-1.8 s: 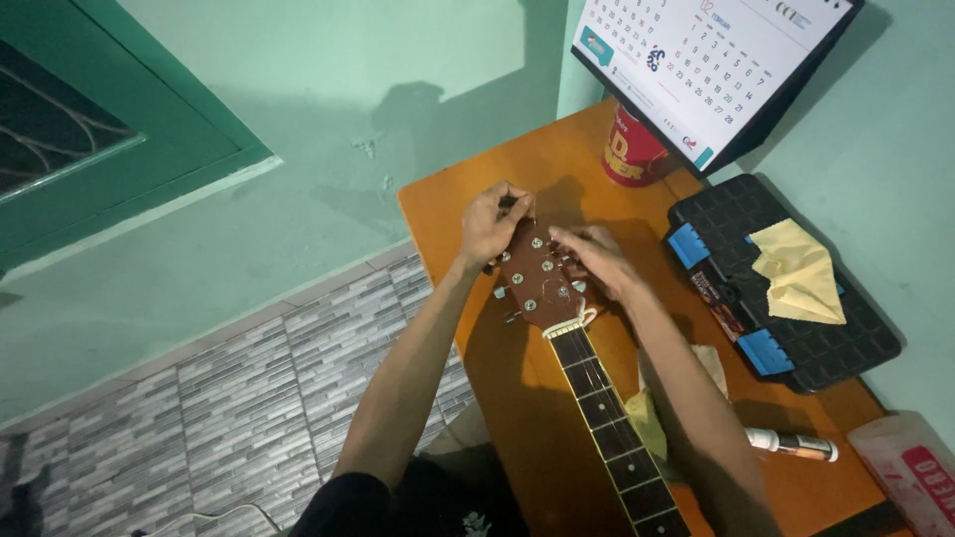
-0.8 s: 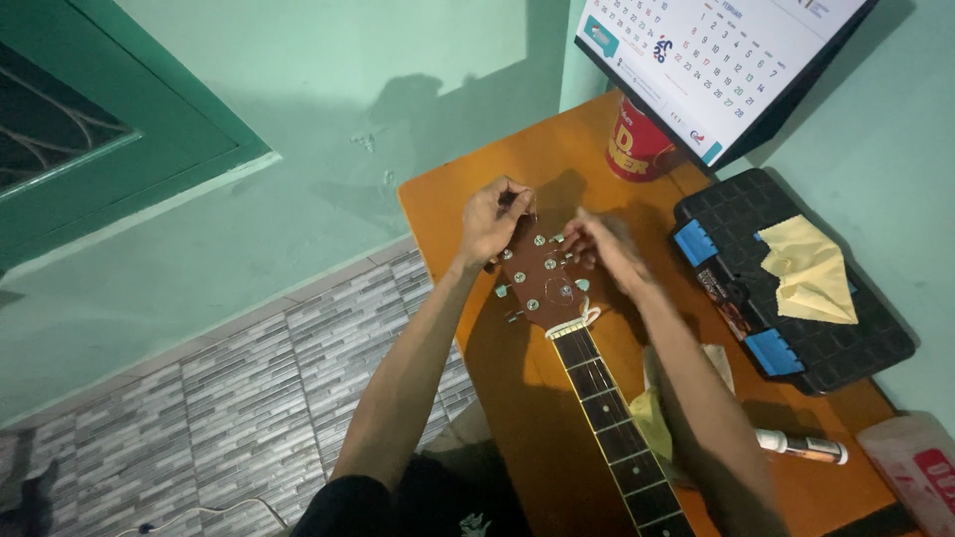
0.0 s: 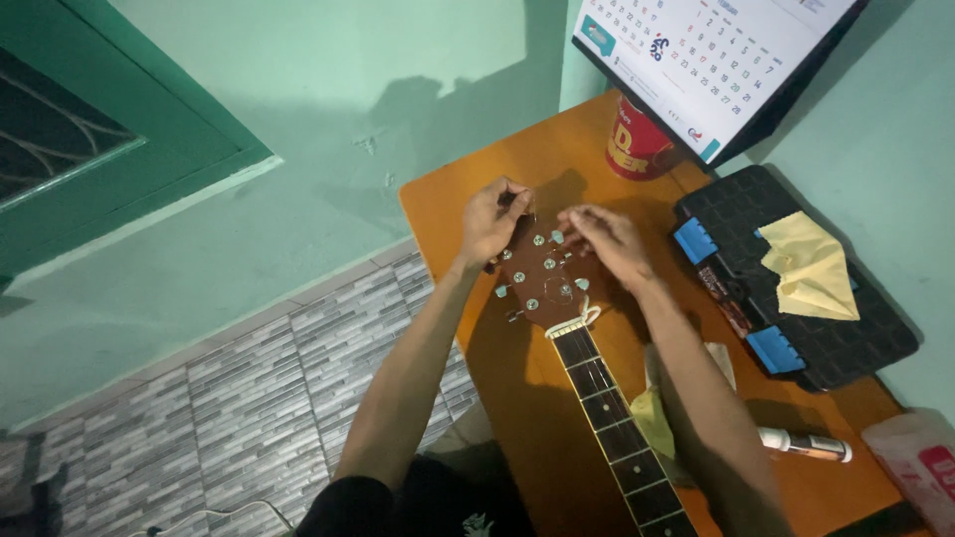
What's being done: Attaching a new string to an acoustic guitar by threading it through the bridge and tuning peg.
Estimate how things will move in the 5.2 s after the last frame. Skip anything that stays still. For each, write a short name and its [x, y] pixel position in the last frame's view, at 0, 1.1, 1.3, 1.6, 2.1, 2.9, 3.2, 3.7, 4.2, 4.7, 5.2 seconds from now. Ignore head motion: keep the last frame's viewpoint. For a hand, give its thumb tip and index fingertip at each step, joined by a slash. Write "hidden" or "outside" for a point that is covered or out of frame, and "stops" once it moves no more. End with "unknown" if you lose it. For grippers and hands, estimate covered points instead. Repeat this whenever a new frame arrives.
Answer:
right hand: [568, 227]/[561, 225] [574, 216]/[572, 242] [557, 232]/[563, 247] [567, 250]/[558, 238] [571, 210]/[568, 242] [580, 222]/[563, 232] [559, 236]/[553, 242] [572, 238]/[559, 229] [565, 245]/[550, 243] [558, 227]/[556, 245] [574, 233]/[567, 218]

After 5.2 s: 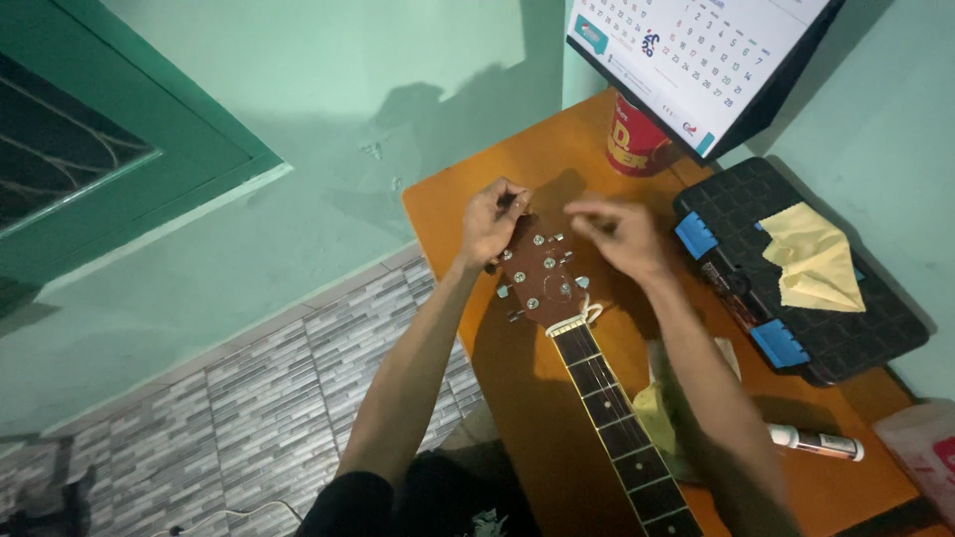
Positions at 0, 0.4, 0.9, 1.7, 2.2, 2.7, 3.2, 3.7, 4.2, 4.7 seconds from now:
right hand: [574, 231]/[566, 217] [554, 285]/[548, 287] [567, 226]/[559, 241] [571, 243]/[556, 232] [562, 245]/[554, 235] [560, 229]/[558, 245] [566, 233]/[558, 226] [562, 243]/[549, 234] [566, 207]/[560, 233] [571, 244]/[552, 236]

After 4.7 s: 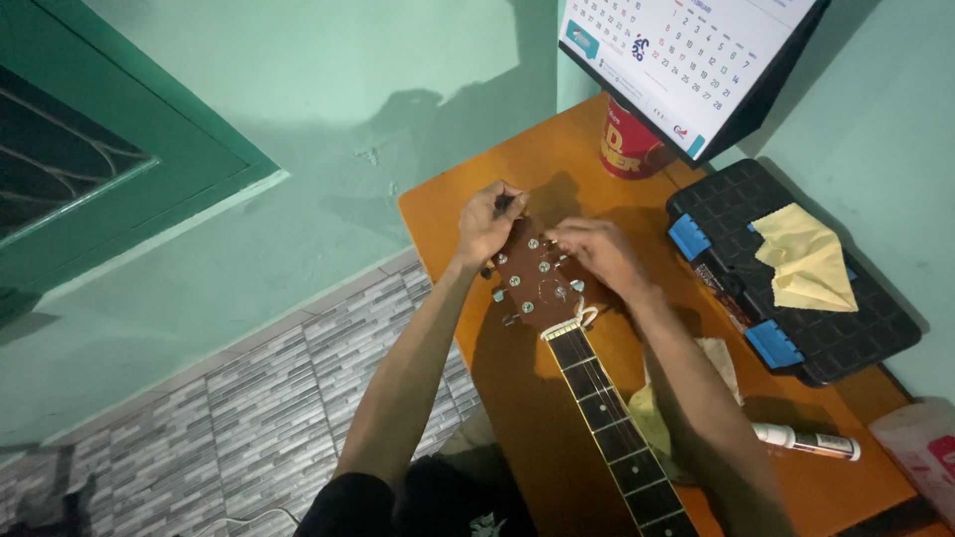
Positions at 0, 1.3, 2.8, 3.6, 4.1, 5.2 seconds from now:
thin metal guitar string: [527, 219] [515, 250] stops
left hand: [528, 198]/[528, 198] [494, 255]/[498, 258] [476, 226]/[477, 231] [477, 218]/[474, 223] [484, 225]/[484, 228] [484, 231]/[485, 227]
right hand: [564, 247]/[546, 239] [555, 245]/[550, 246] [552, 235]/[548, 243] [560, 245]/[555, 236] [556, 213]/[557, 231] [566, 247]/[553, 245]

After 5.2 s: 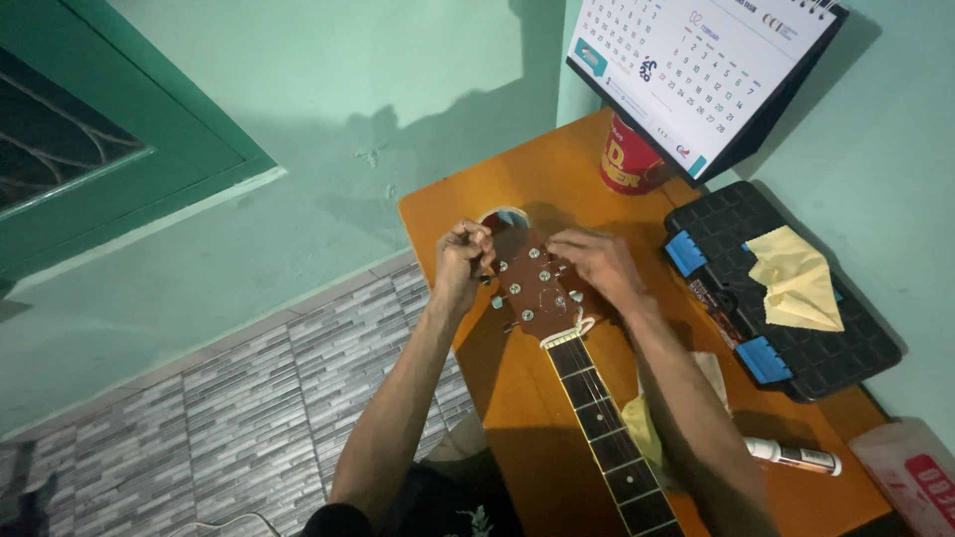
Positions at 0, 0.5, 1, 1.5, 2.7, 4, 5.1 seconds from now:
left hand: [485, 235]/[486, 231] [485, 234]/[486, 232] [484, 234]/[486, 232] [482, 228]/[484, 230] [480, 218]/[489, 219] [471, 231]/[477, 227] [472, 254]/[482, 250]
right hand: [564, 255]/[551, 252] [552, 251]/[549, 257] [552, 238]/[550, 249] [573, 260]/[550, 254] [549, 253]/[550, 264] [569, 250]/[544, 240] [588, 374]/[592, 341]

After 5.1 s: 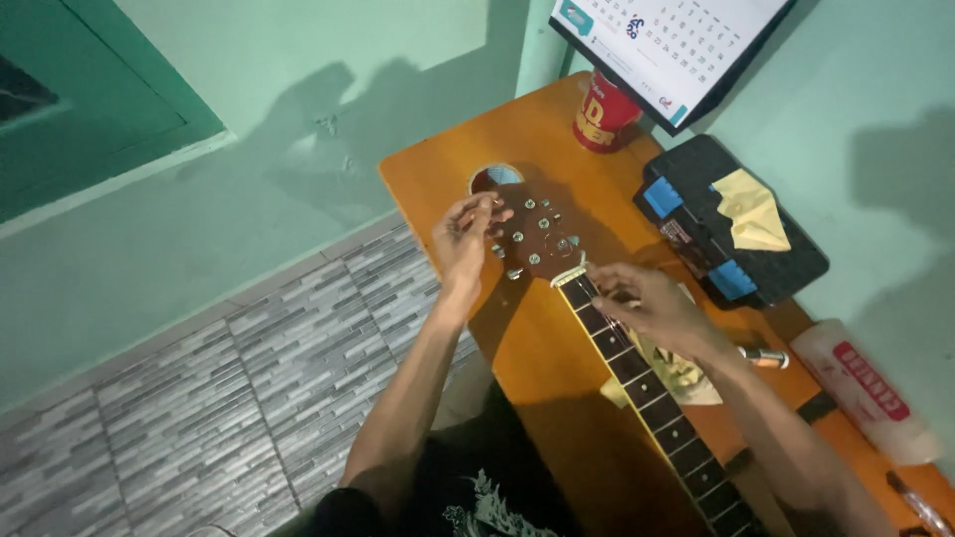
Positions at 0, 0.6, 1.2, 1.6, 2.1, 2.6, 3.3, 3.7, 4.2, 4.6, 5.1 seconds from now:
thin metal guitar string: [510, 203] [509, 211] [500, 181] [523, 159] [522, 179] [521, 188] [521, 185] [511, 183] [516, 178] [514, 186] [513, 197]
left hand: [484, 198]/[491, 195] [498, 224]/[496, 206] [489, 175]/[459, 143] [520, 170]/[513, 112] [516, 192]/[516, 184] [515, 193]/[523, 181] [508, 195]/[507, 160] [495, 211]/[498, 199] [501, 207]/[510, 168] [501, 209]/[498, 175] [505, 194]/[491, 169]
right hand: [599, 302]/[595, 275] [559, 249]/[548, 235] [520, 171]/[507, 144] [535, 160]/[529, 147] [531, 174]/[537, 160] [527, 189]/[533, 178] [527, 193]/[532, 181] [518, 193]/[516, 180] [531, 186]/[524, 177] [531, 197]/[522, 185] [517, 206]/[519, 195]

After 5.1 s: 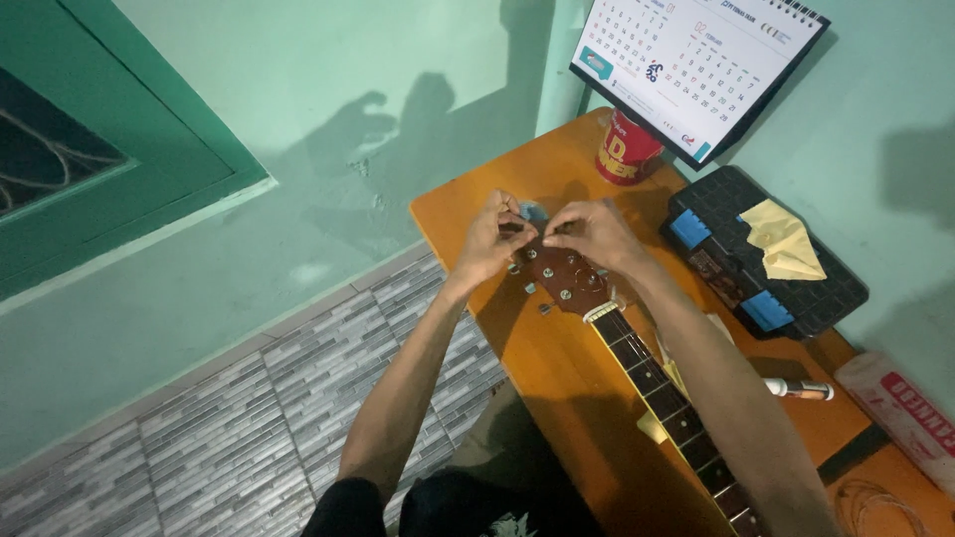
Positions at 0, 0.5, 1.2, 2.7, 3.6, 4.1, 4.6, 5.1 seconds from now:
thin metal guitar string: [540, 237] [544, 230] [542, 228] [543, 216] [554, 206] [557, 213] stops
left hand: [532, 235]/[518, 211] [538, 230]/[525, 215] [534, 234]/[528, 206] [537, 211]/[519, 194] [552, 215]/[542, 196] [553, 222]/[544, 192] [550, 227]/[540, 199] [552, 221]/[539, 205]
right hand: [545, 246]/[546, 235] [547, 242]/[549, 233] [545, 238]/[544, 225] [549, 228]/[549, 216] [557, 205]/[560, 200] [564, 206]/[563, 208] stops

